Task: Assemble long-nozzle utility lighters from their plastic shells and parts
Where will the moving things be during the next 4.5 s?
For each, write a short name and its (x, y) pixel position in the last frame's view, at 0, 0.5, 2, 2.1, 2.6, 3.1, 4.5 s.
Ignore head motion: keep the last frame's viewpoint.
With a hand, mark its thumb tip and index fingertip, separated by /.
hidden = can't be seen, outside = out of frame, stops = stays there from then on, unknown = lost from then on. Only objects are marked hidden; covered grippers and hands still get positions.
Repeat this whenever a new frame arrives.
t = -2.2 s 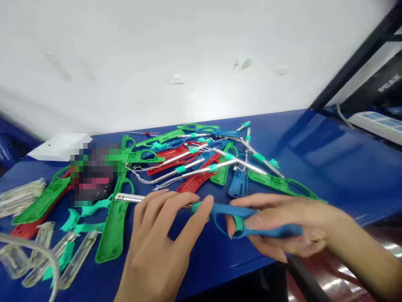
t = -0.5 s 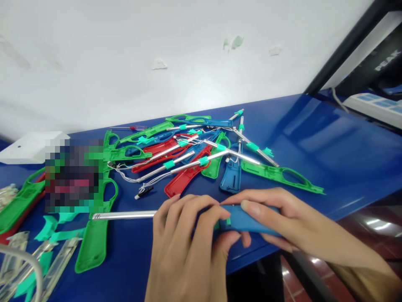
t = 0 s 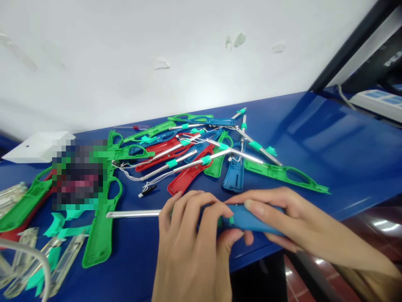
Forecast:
blue long-nozzle lighter: (223, 218) (200, 183) (189, 198) (188, 200) (193, 190) (205, 197) (205, 197)
blue lighter shell half: (245, 219) (241, 203) (219, 220) (218, 222) (231, 213) (243, 221) (242, 227)
right hand: (238, 204)/(222, 213) (248, 204)/(227, 190) (237, 242)/(220, 206) (235, 243)/(219, 205) (239, 217)/(216, 199) (240, 222)/(212, 221) (233, 214)/(219, 228)

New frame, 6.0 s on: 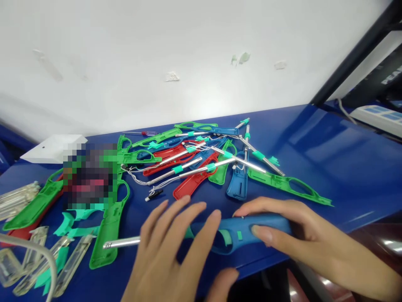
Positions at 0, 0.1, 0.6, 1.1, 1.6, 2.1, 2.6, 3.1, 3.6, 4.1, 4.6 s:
blue long-nozzle lighter: (200, 230) (206, 230) (210, 230) (228, 235) (216, 229) (216, 231) (215, 232) (216, 233) (226, 233) (220, 228) (232, 233)
blue lighter shell half: (244, 231) (244, 230) (247, 231) (249, 231) (251, 229) (246, 238) (248, 237) (250, 237) (255, 233) (257, 241) (255, 242)
right hand: (251, 226)/(238, 212) (250, 228)/(238, 212) (254, 240)/(242, 215) (250, 239)/(243, 215) (254, 235)/(243, 212) (253, 228)/(245, 231) (260, 227)/(247, 227) (257, 223)/(246, 226) (252, 242)/(241, 211) (256, 290)/(230, 248) (255, 298)/(238, 254)

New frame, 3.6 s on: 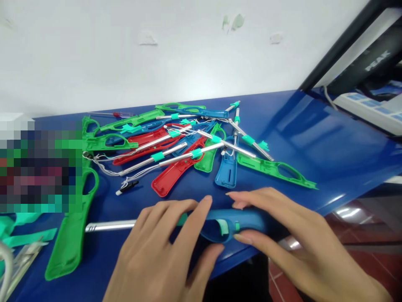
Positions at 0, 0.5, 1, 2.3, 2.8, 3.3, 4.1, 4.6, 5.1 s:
blue long-nozzle lighter: (210, 225) (202, 221) (217, 225) (196, 218) (207, 198) (216, 182) (214, 223) (196, 220) (203, 216)
blue lighter shell half: (241, 222) (243, 233) (242, 233) (237, 224) (238, 213) (238, 204) (267, 253) (234, 217) (235, 214)
right hand: (238, 231)/(228, 200) (241, 291)/(214, 242) (240, 298)/(222, 248) (243, 234)/(242, 217) unknown

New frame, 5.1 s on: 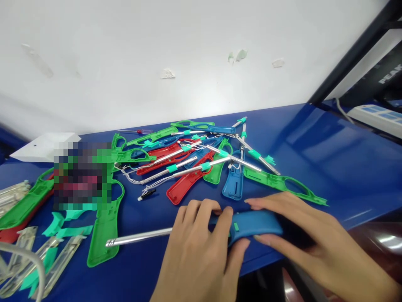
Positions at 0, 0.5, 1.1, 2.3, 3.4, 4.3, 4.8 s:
blue long-nozzle lighter: (212, 225) (220, 225) (229, 223) (204, 225) (254, 221) (210, 235) (211, 233)
blue lighter shell half: (242, 225) (248, 223) (255, 223) (215, 223) (259, 221) (267, 226) (266, 225)
left hand: (239, 230)/(234, 211) (241, 230)/(239, 214) (248, 226)/(247, 211) (258, 241)/(256, 243) (245, 235)/(245, 222) (257, 249)/(251, 224) (263, 251)/(254, 224)
right hand: (256, 232)/(247, 204) (258, 232)/(250, 204) (262, 236)/(255, 206) (269, 232)/(261, 204) (262, 229)/(263, 204) (261, 232)/(264, 203) (263, 233)/(263, 200)

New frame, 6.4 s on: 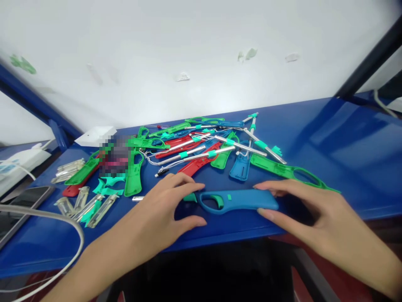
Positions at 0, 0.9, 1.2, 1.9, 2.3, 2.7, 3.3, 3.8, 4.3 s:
blue long-nozzle lighter: (207, 200) (207, 201) (205, 201) (206, 201) (204, 201) (204, 202) (208, 202) (200, 206) (199, 203)
blue lighter shell half: (237, 200) (230, 200) (230, 200) (228, 201) (219, 201) (218, 201) (235, 188) (251, 177) (254, 172)
left hand: (202, 214)/(206, 188) (190, 198)/(197, 200) (188, 198)/(193, 199) (205, 209)/(203, 192) (204, 210)/(202, 194) (204, 209)/(200, 194) (206, 208)/(198, 195) (197, 206)/(191, 198) (192, 204)/(188, 197)
right hand: (261, 208)/(257, 190) (263, 210)/(259, 190) (267, 209)/(260, 190) (227, 227)/(223, 187) (213, 212)/(209, 192) (212, 209)/(209, 193) (233, 200)/(229, 179) (251, 188)/(245, 175) (219, 186)/(217, 206)

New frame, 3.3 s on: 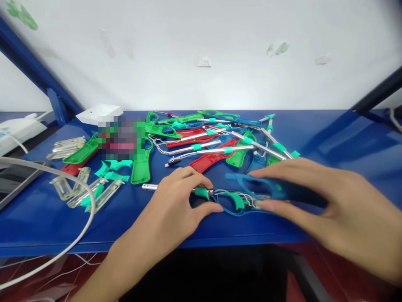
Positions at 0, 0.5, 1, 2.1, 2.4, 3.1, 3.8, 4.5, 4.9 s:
blue lighter shell half: (276, 188) (288, 178) (293, 172) stops
left hand: (219, 205)/(212, 191) (212, 202)/(206, 192) (212, 199)/(206, 191) (214, 200)/(209, 190) (213, 196)/(207, 187) (210, 200)/(209, 191) (212, 203)/(216, 193) stops
right hand: (259, 200)/(251, 178) (276, 190)/(267, 175) (254, 183)/(237, 205) (248, 191)/(249, 217) (252, 190)/(238, 217) (254, 184)/(267, 225) (264, 246)/(238, 225) (266, 249)/(230, 225) (254, 213)/(239, 215)

